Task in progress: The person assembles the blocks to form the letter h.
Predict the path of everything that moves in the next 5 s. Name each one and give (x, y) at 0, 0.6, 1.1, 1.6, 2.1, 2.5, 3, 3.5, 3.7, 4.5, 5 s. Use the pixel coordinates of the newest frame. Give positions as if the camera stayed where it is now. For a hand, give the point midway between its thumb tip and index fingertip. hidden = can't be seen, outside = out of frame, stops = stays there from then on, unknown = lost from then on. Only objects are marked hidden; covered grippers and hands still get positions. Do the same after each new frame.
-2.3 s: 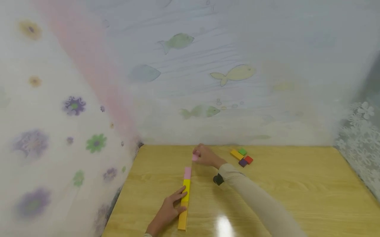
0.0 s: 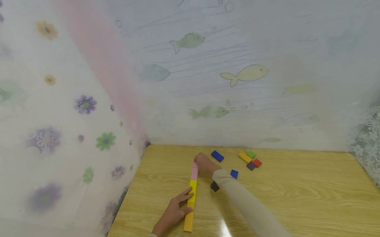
blue rectangular block: (234, 174) (234, 174) (234, 174) (234, 174) (234, 174) (235, 176) (234, 179) (234, 180) (235, 180) (236, 182) (235, 186)
right hand: (194, 161) (198, 158) (206, 157) (216, 160) (222, 167) (225, 175) (229, 177) (229, 179) (230, 179) (231, 181) (229, 186)

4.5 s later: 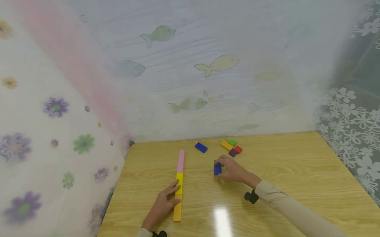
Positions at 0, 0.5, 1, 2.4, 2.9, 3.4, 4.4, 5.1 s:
blue rectangular block: (217, 169) (216, 172) (214, 182) (205, 202) (204, 207) (203, 211) (205, 212) (206, 212)
right hand: (214, 170) (212, 174) (210, 184) (201, 205) (199, 210) (199, 214) (201, 215) (201, 217)

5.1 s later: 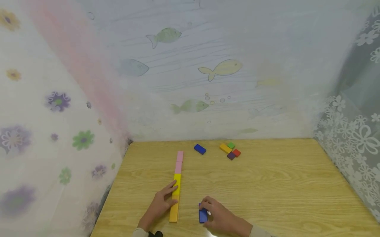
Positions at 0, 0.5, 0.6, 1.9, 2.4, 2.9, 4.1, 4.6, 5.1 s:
right hand: (199, 218) (198, 213) (199, 210) (201, 166) (199, 156) (201, 149) (197, 152) (199, 155) (199, 155)

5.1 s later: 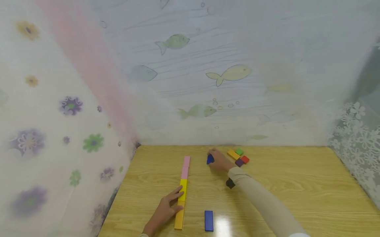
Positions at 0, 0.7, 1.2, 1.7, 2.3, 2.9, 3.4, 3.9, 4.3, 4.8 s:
blue rectangular block: (210, 159) (211, 159) (212, 162) (212, 167) (212, 175) (211, 183) (210, 189) (209, 195) (208, 201) (208, 203)
right hand: (206, 160) (207, 160) (209, 164) (209, 168) (209, 177) (208, 185) (207, 190) (206, 197) (205, 203) (205, 204)

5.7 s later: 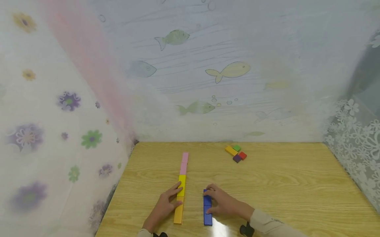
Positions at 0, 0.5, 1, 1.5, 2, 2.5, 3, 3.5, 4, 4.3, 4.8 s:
right hand: (203, 203) (204, 203) (205, 195) (208, 183) (211, 174) (214, 164) (219, 156) (222, 152) (230, 153) stops

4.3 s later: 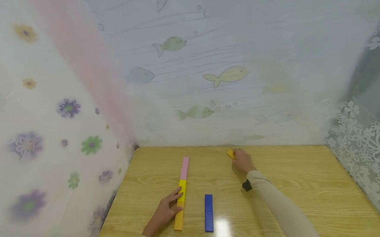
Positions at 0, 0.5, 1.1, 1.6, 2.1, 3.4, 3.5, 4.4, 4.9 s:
orange-yellow rectangular block: (231, 154) (229, 155) (222, 154) (216, 158) (210, 164) (197, 178) (196, 178) (192, 181) (191, 182)
right hand: (232, 157) (232, 156) (224, 156) (218, 161) (212, 166) (199, 180) (198, 180) (194, 184) (194, 184)

